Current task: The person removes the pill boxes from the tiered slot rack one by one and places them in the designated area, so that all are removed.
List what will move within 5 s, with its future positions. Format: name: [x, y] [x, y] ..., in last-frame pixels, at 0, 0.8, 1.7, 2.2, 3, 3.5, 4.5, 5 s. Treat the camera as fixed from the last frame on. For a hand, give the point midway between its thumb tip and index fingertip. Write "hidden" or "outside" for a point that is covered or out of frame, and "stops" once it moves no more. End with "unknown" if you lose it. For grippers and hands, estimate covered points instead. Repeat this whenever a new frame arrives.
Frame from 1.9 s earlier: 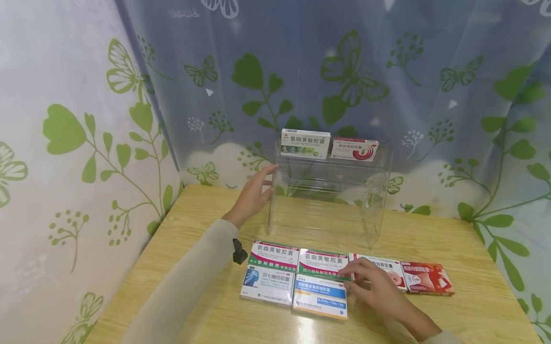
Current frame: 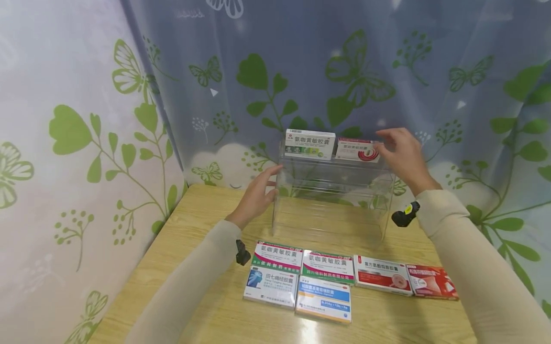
white pill box with red swirl: [358, 150] [359, 150] [373, 156] [376, 211] [377, 291] [379, 306] stops
right hand: [370, 142] [366, 146] [387, 155] [387, 208] [385, 275] [386, 289] [384, 290] [385, 273]

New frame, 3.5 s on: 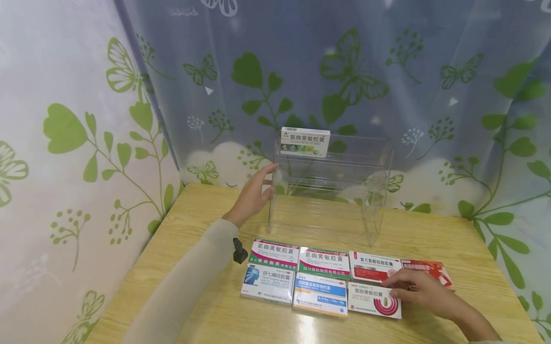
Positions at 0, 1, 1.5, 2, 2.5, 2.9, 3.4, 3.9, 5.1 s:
right hand: [381, 284] [379, 284] [380, 268] [372, 270] [366, 272] [363, 272] [357, 291] [358, 238] [332, 138]

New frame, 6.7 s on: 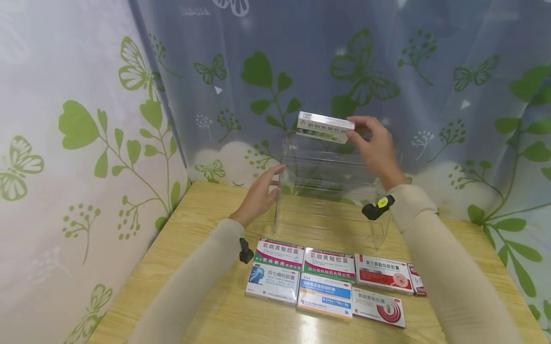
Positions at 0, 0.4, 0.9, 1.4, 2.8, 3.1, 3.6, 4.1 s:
white and green pill box: [325, 127] [356, 122] [392, 168] [417, 230] [443, 323] [440, 322] stops
right hand: [344, 128] [377, 127] [415, 170] [437, 225] [454, 304] [449, 305] [466, 280] [444, 268]

